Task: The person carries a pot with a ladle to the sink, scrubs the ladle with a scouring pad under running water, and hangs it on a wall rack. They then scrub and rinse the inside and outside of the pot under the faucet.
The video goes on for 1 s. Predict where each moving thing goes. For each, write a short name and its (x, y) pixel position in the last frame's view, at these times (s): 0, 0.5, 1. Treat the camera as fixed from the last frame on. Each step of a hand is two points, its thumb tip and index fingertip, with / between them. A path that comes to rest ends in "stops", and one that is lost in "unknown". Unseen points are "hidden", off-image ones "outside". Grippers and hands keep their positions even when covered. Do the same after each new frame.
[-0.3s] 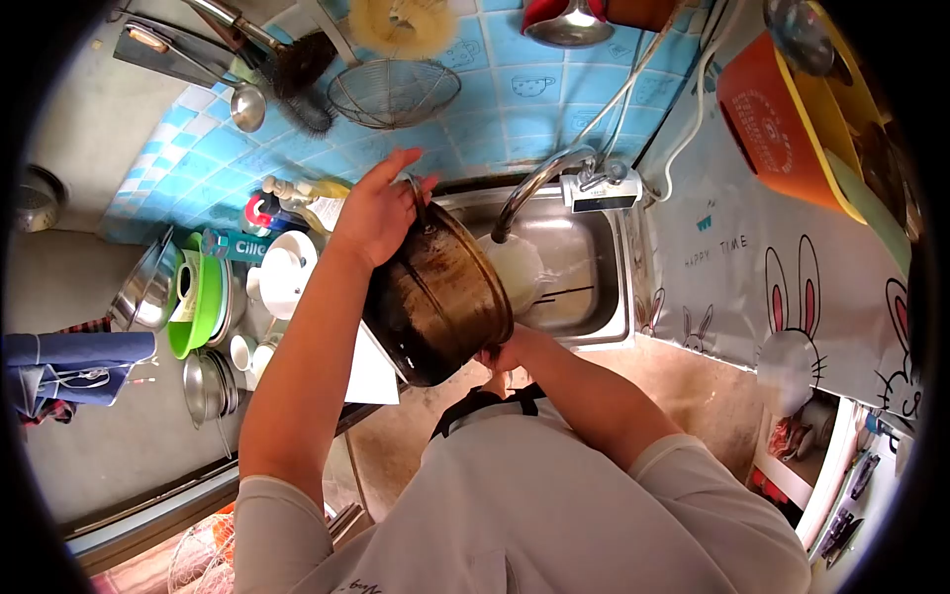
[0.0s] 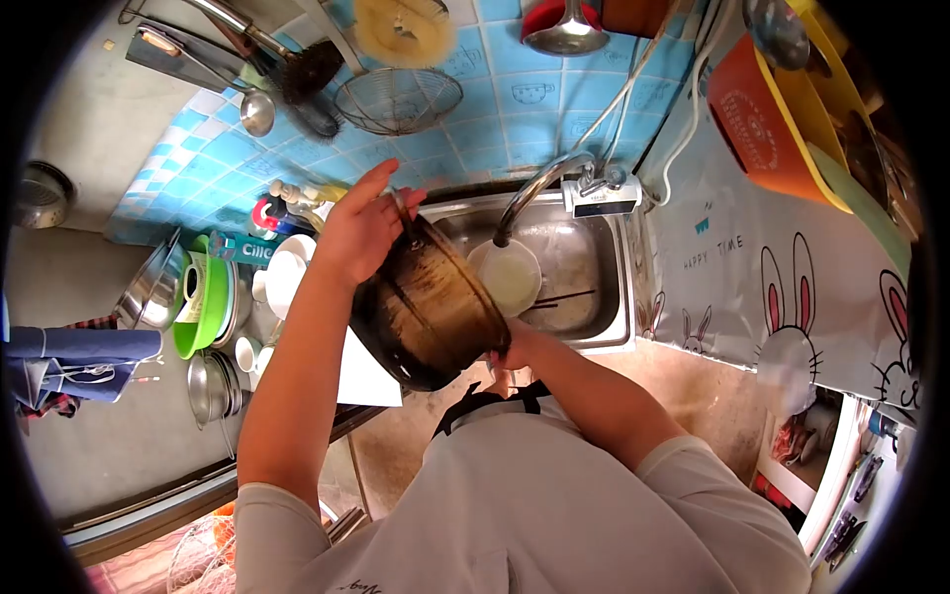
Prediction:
large steel pot with blackened exterior: (427, 304) (482, 280) (490, 274)
dark scouring pad: hidden (572, 265) (596, 291)
left hand: (379, 176)/(403, 167) (403, 288)/(402, 278) (418, 298)/(412, 284)
right hand: (479, 324)/(480, 334) (557, 273)/(564, 265) (592, 265)/(599, 266)

